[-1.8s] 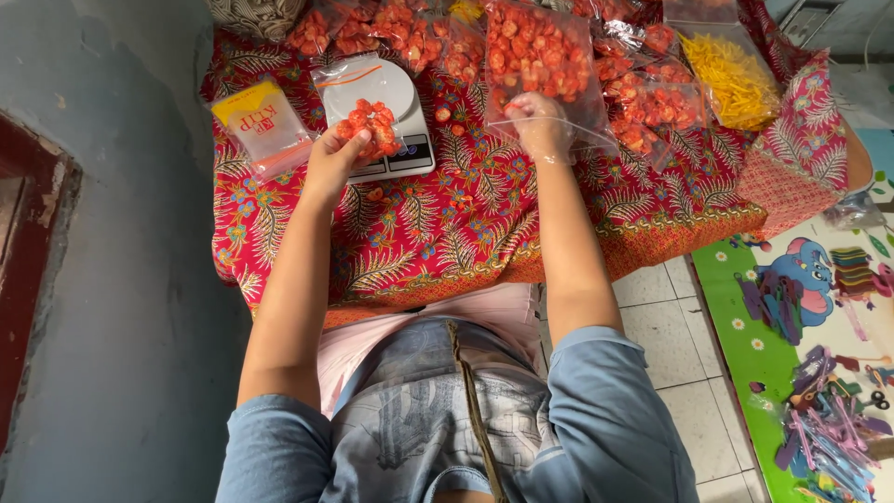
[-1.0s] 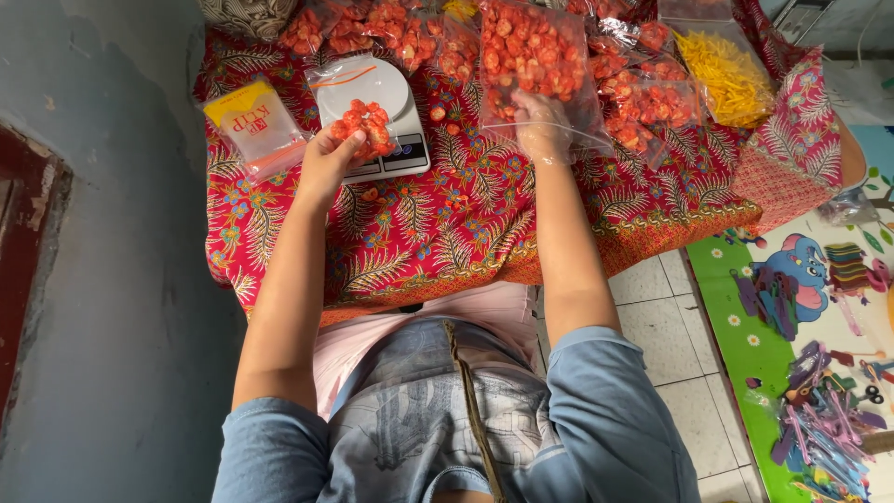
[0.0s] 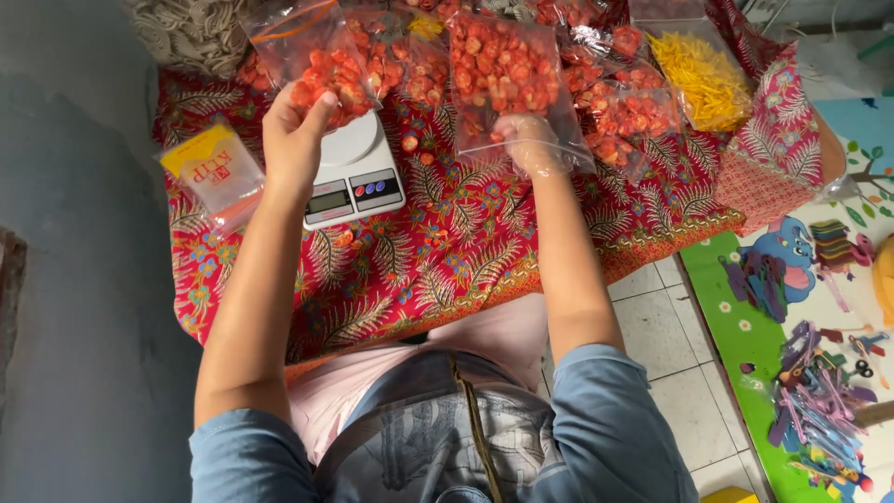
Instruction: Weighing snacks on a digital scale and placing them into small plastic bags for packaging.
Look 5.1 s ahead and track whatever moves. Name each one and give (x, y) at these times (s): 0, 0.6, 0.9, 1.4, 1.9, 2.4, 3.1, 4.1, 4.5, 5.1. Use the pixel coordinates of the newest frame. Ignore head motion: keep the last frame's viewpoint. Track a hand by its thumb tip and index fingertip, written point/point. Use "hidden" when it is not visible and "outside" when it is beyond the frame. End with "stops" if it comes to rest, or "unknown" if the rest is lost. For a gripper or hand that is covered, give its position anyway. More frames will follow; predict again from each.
small clear zip bag of orange snacks: (319, 67) (317, 109) (357, 150) (350, 107) (331, 110) (327, 110) (333, 116) (341, 117) (350, 120) (410, 164)
pinch of orange snack pieces: hidden hidden hidden hidden hidden hidden hidden (508, 124) (525, 162) (461, 124)
left hand: (334, 94)/(329, 90) (335, 131)/(327, 120) (372, 169)/(364, 156) (363, 126)/(355, 113) (341, 137)/(333, 122) (341, 135)/(336, 127) (341, 137)/(333, 125) (347, 138)/(343, 127) (355, 138)/(353, 126) (397, 184)/(399, 178)
right hand: (503, 132)/(492, 131) (479, 146)/(470, 109) (492, 181)/(480, 158) (497, 135)/(493, 121) (493, 144)/(484, 121) (476, 118)/(472, 138) (479, 141)/(474, 116) (509, 122)/(507, 113) (527, 157)/(522, 149) (467, 124)/(459, 114)

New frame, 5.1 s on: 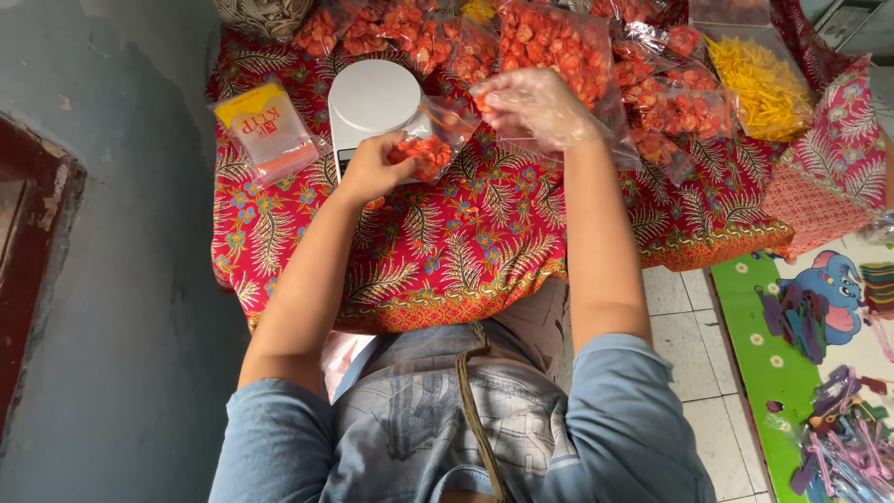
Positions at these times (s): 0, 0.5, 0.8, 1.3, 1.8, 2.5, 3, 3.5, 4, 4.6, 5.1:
small clear zip bag of orange snacks: (430, 144) (429, 141) (430, 139) (435, 136) (418, 119) (388, 107) stops
pinch of orange snack pieces: (485, 103) (454, 93) (450, 91) hidden hidden hidden hidden hidden hidden hidden hidden
left hand: (415, 164)/(418, 157) (416, 160)/(416, 156) (418, 159)/(420, 153) (423, 160)/(430, 144) (408, 138)/(417, 116) (404, 128)/(396, 117) stops
right hand: (491, 103)/(483, 93) (452, 111)/(443, 95) (454, 107)/(442, 93) (439, 103)/(425, 76) (447, 58)/(433, 45) (553, 164)/(554, 154) (514, 115)/(518, 104) (522, 108)/(520, 101) (524, 127)/(512, 100) (512, 120)/(512, 116) (516, 124)/(510, 104)

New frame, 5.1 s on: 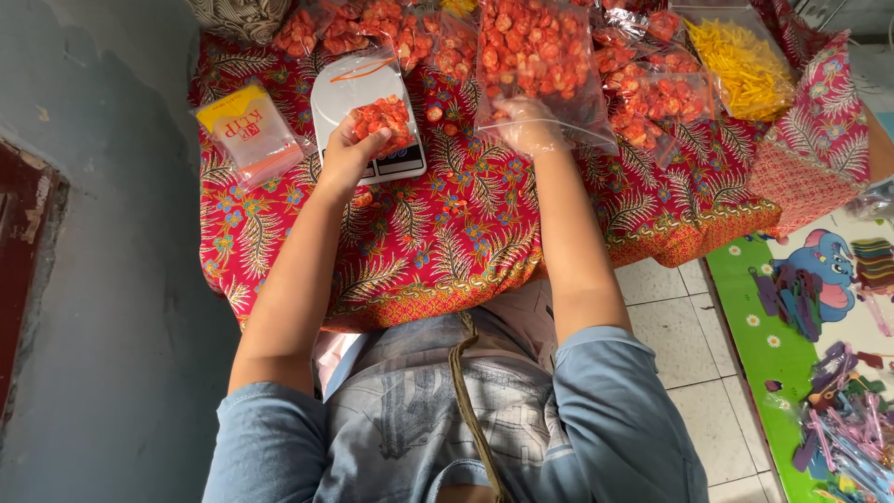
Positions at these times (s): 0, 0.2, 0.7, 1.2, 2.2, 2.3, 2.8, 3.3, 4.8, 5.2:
small clear zip bag of orange snacks: (373, 109) (374, 110) (373, 109) (373, 108) (404, 129) (413, 141) (418, 151) (419, 148) (378, 108) (378, 110)
pinch of orange snack pieces: hidden hidden hidden hidden (525, 155) (515, 139) (427, 110) hidden hidden hidden
left hand: (383, 133)/(383, 119) (383, 131)/(381, 117) (388, 130)/(377, 96) (390, 135)/(377, 94) (403, 156)/(404, 133) (416, 167)/(423, 143) (407, 177)/(424, 149) (408, 178)/(422, 151) (393, 131)/(379, 105) (386, 135)/(382, 106)
right hand: (501, 122)/(495, 102) (494, 127)/(495, 121) (504, 125)/(494, 114) (506, 128)/(500, 121) (526, 153)/(526, 142) (515, 135)/(514, 124) (436, 123)/(421, 112) (431, 121)/(408, 84) (525, 110)/(519, 91) (508, 111)/(502, 107)

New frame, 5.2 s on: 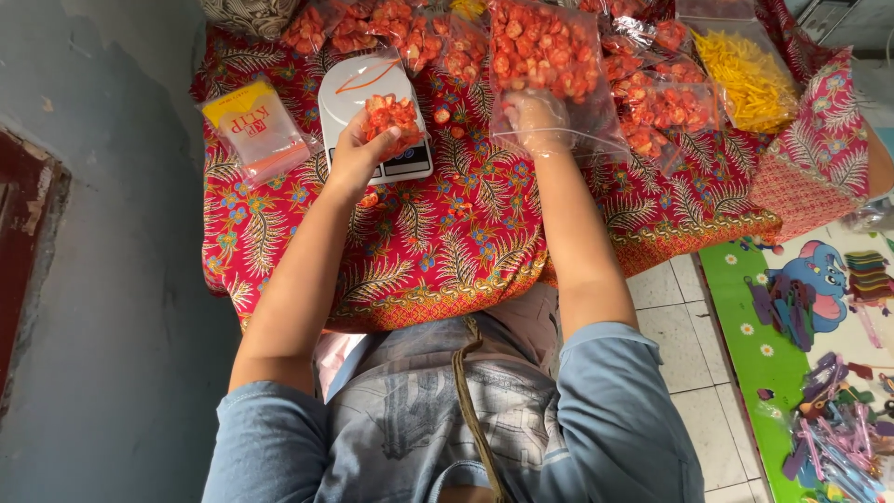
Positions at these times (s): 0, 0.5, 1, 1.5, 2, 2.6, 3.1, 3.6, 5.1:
small clear zip bag of orange snacks: (384, 108) (391, 121) (418, 147) (420, 150) (411, 143) (429, 137) (439, 129) (446, 126) (412, 102)
pinch of orange snack pieces: hidden (532, 148) (454, 125) (398, 129) hidden hidden hidden hidden hidden
left hand: (392, 132)/(389, 104) (408, 139)/(406, 121) (415, 170)/(426, 156) (417, 170)/(426, 150) (411, 163)/(417, 132) (683, 308)/(685, 316) (645, 495)/(683, 480) (540, 253)/(571, 236) (415, 135)/(404, 108)
right hand: (513, 112)/(507, 108) (533, 148)/(535, 148) (456, 126)/(445, 107) (408, 129)/(403, 121) (425, 133)/(427, 128) (433, 129)/(435, 113) (442, 112)/(450, 112) (471, 101)/(461, 101) (431, 120)/(437, 101)

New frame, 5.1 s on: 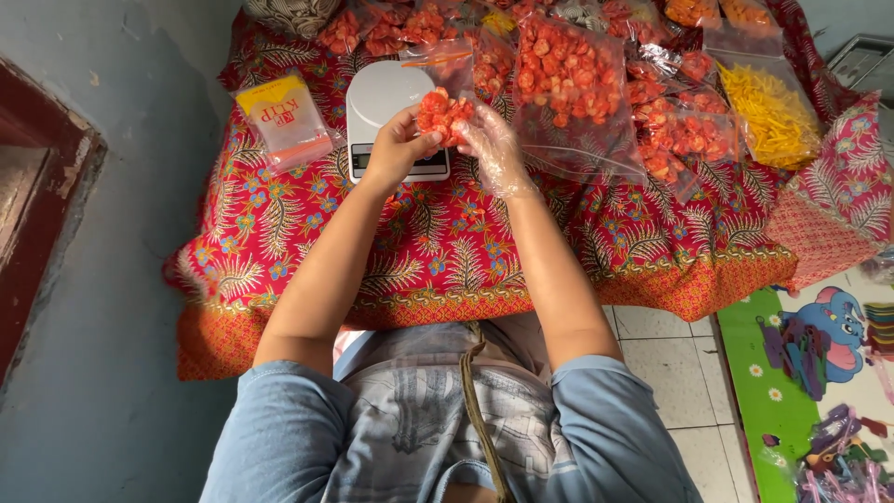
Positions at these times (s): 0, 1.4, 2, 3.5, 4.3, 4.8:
small clear zip bag of orange snacks: (441, 102) (417, 92) (419, 92) (469, 136) (435, 107) (462, 87)
left hand: (441, 134)/(433, 107) (421, 122)/(406, 97) (424, 123)/(415, 98) (439, 149)/(449, 135) (422, 125)/(424, 107) (404, 155)/(380, 89)
right hand: (459, 120)/(466, 103) (564, 155)/(562, 144) (544, 130)/(547, 118) (514, 131)/(524, 98) (444, 116)/(441, 95) (471, 95)/(485, 93)

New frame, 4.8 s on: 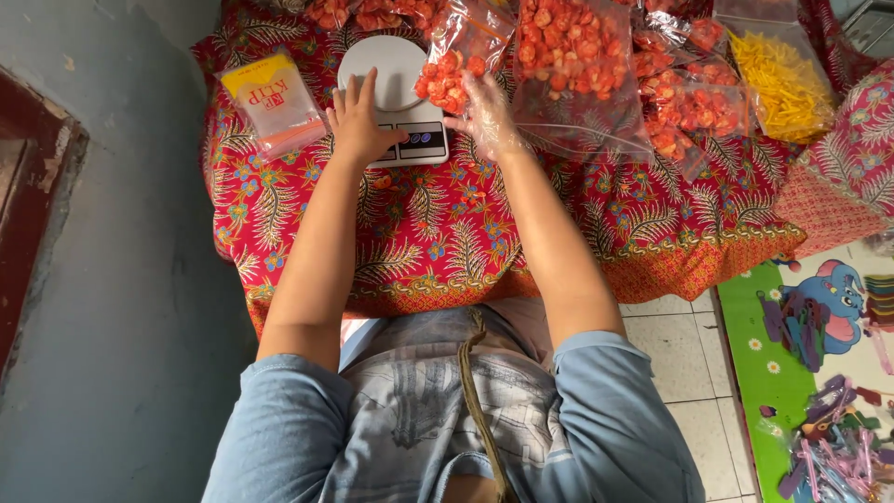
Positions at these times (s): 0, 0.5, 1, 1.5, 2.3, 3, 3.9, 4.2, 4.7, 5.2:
small clear zip bag of orange snacks: (460, 67) (466, 66) (465, 61) (465, 63) (451, 54) (387, 76) stops
left hand: (400, 140)/(373, 70) (405, 141)/(372, 74) (338, 61)/(311, 47) (278, 71)/(264, 63) (309, 79)/(297, 59) (301, 71)/(307, 60) (285, 74)/(286, 62) (283, 73)/(283, 61) (284, 74)/(289, 61) (288, 73)/(296, 61)
right hand: (468, 75)/(483, 73) (494, 61)/(476, 57) (465, 83)/(468, 64) (469, 87)/(471, 64) (446, 88)/(449, 67) (419, 70)/(397, 49) (400, 83)/(396, 70) (417, 69)/(409, 44) (420, 60)/(417, 38) (419, 61)/(419, 38)

